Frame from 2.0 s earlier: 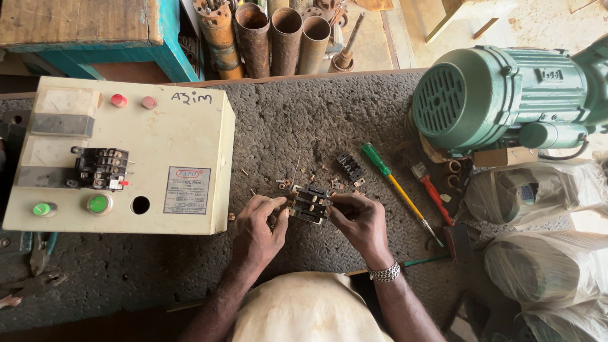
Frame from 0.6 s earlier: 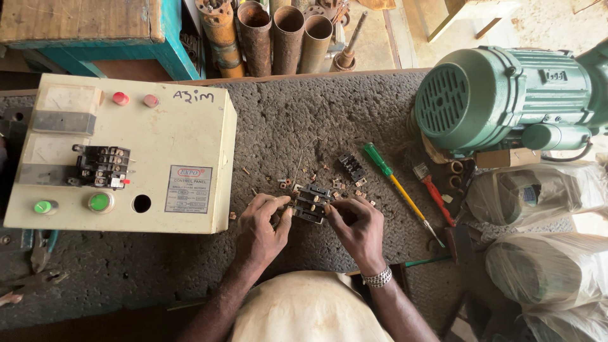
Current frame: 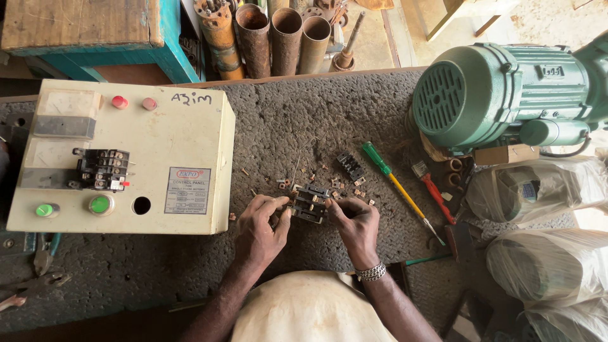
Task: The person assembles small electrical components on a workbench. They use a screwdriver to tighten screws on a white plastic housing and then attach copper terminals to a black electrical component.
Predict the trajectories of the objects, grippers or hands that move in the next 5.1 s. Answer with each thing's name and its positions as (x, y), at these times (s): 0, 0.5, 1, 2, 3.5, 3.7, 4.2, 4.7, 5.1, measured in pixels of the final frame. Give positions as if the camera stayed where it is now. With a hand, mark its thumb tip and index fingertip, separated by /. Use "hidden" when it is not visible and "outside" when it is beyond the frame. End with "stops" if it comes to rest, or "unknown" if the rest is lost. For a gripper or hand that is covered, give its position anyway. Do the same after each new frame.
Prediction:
small copper contact strip: (371, 201) (371, 201) (371, 201) (371, 203) (315, 228) (315, 228) (315, 229) (318, 227) (373, 203)
left hand: (288, 212)/(284, 199) (290, 214)/(283, 194) (299, 221)/(270, 182) (290, 212)/(280, 189) (308, 226)/(308, 224) (307, 226)/(307, 223) (308, 226)/(307, 221) (290, 206)/(290, 203) (289, 173)/(289, 166)
right hand: (329, 203)/(331, 205) (340, 202)/(336, 200) (324, 220)/(328, 205) (369, 211)/(374, 203) (317, 239)/(319, 228) (317, 239)/(319, 229) (316, 240)/(319, 230) (322, 233)/(324, 229) (373, 208)/(377, 201)

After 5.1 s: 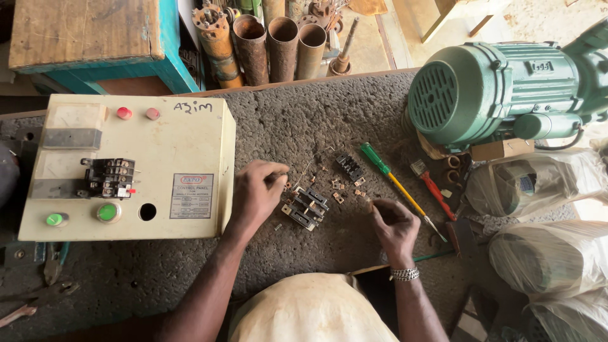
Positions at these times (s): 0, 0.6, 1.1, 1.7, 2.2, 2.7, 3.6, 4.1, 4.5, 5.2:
small copper contact strip: (370, 202) (326, 211) (311, 210) (312, 208) (310, 209) (307, 208) stops
left hand: (286, 177)/(286, 171) (288, 199)/(280, 182) (303, 217)/(296, 201) (307, 229)/(301, 204) (307, 228)/(301, 207) (309, 226)/(299, 202) (307, 228)/(296, 204) (306, 229)/(295, 206) (309, 228)/(296, 201) (309, 229)/(297, 198)
right hand: (371, 209)/(375, 202) (330, 219)/(333, 213) (315, 217)/(321, 215) (315, 214)/(319, 211) (314, 215)/(317, 211) (313, 213)/(314, 209) (314, 213)/(318, 209) (313, 214)/(315, 208) (312, 215)/(312, 206) (315, 219)/(313, 207)

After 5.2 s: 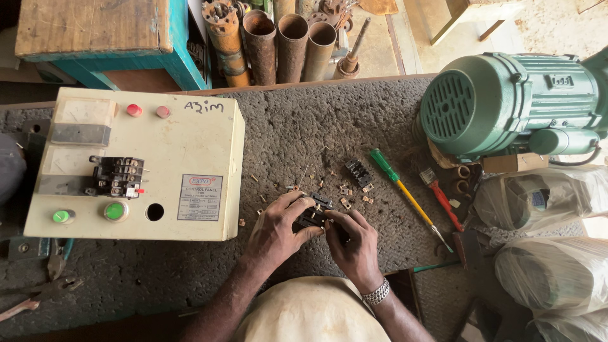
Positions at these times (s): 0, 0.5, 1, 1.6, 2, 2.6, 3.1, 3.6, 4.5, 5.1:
small copper terminal: hidden hidden hidden hidden hidden hidden hidden hidden (357, 193) (364, 208)
left hand: (320, 233)/(310, 201) (321, 232)/(310, 201) (320, 232)/(309, 201) (317, 232)/(310, 203) (318, 234)/(309, 199) (314, 234)/(301, 193) (317, 233)/(304, 195) (286, 198)/(282, 181) (293, 192)/(295, 185) (294, 188)/(294, 187)
right hand: (328, 224)/(326, 211) (328, 224)/(325, 211) (327, 226)/(325, 210) (325, 222)/(324, 211) (327, 222)/(330, 209) (322, 237)/(330, 192) (332, 236)/(347, 185) (363, 198)/(364, 192) (359, 196)/(361, 188) (362, 217)/(365, 208)

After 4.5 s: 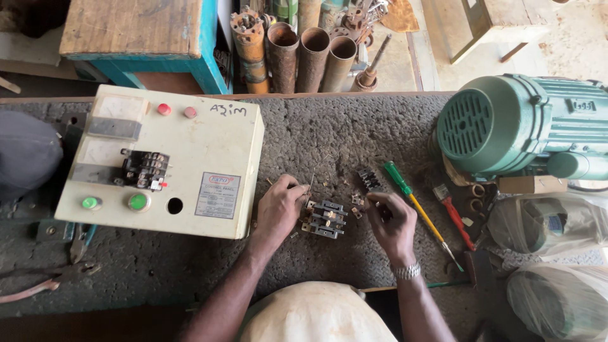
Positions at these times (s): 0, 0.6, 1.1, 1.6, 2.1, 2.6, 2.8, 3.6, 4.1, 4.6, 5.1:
small copper terminal: (366, 200) (372, 216) (341, 224) (342, 230) (340, 237) (340, 237) (354, 221) (337, 219) stops
left hand: (303, 196)/(305, 189) (305, 191)/(305, 190) (334, 223)/(340, 214) (336, 229)/(342, 225) (333, 233)/(333, 219) (332, 235)/(330, 223) (317, 227)/(313, 219) (316, 229)/(315, 225) stops
right hand: (368, 203)/(370, 196) (369, 224)/(373, 215) (344, 233)/(348, 224) (343, 239)/(346, 234) (339, 248)/(344, 234) (343, 246)/(345, 236) (356, 228)/(356, 218) (341, 222)/(340, 216) (342, 227)/(338, 218) stops

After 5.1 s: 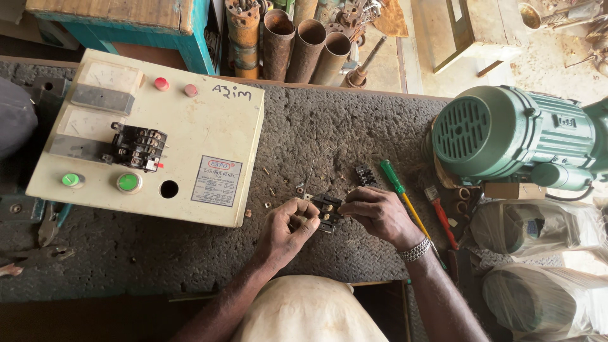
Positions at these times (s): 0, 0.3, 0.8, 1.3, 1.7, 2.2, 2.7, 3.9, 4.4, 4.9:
small copper terminal: (338, 214) (338, 214) (338, 215) (339, 228) (336, 236) (336, 240) (340, 210) stops
left hand: (317, 220)/(315, 215) (317, 219)/(315, 215) (317, 219)/(315, 214) (331, 227)/(333, 222) (332, 240)/(334, 237) (331, 239)/(333, 238) (308, 223)/(307, 219) stops
right hand: (347, 217)/(342, 211) (348, 217)/(342, 211) (348, 218)/(341, 212) (344, 228)/(346, 227) (339, 240)/(340, 233) (338, 247)/(342, 238) (346, 214)/(345, 207) (355, 218)/(343, 208) stops

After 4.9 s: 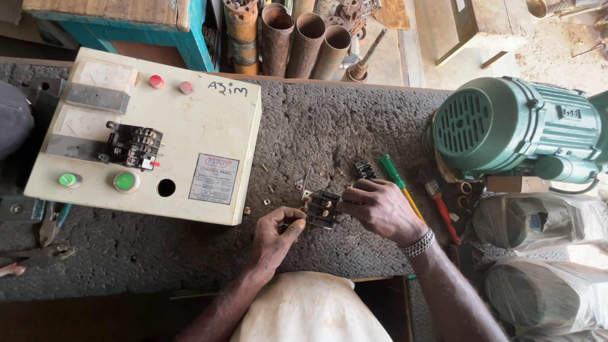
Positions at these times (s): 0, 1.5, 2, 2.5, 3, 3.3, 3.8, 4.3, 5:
black contactor block: (321, 209) (325, 213) (333, 222) stops
green and yellow screwdriver: (408, 196) (410, 191) (422, 201) (423, 200) (419, 201) (409, 200) (396, 200) stops
left hand: (304, 223)/(304, 219) (310, 210)/(310, 204) (373, 212)/(381, 199) (370, 211)/(375, 200) (369, 214)/(372, 201) (368, 209)/(370, 201) (362, 204)/(361, 200) stops
right hand: (351, 214)/(340, 207) (412, 197)/(411, 179) (401, 201)/(409, 186) (404, 201)/(412, 181) (398, 203)/(408, 185) (377, 205)/(386, 190) (358, 209)/(371, 194) (364, 209)/(371, 193) (366, 202)/(364, 194)

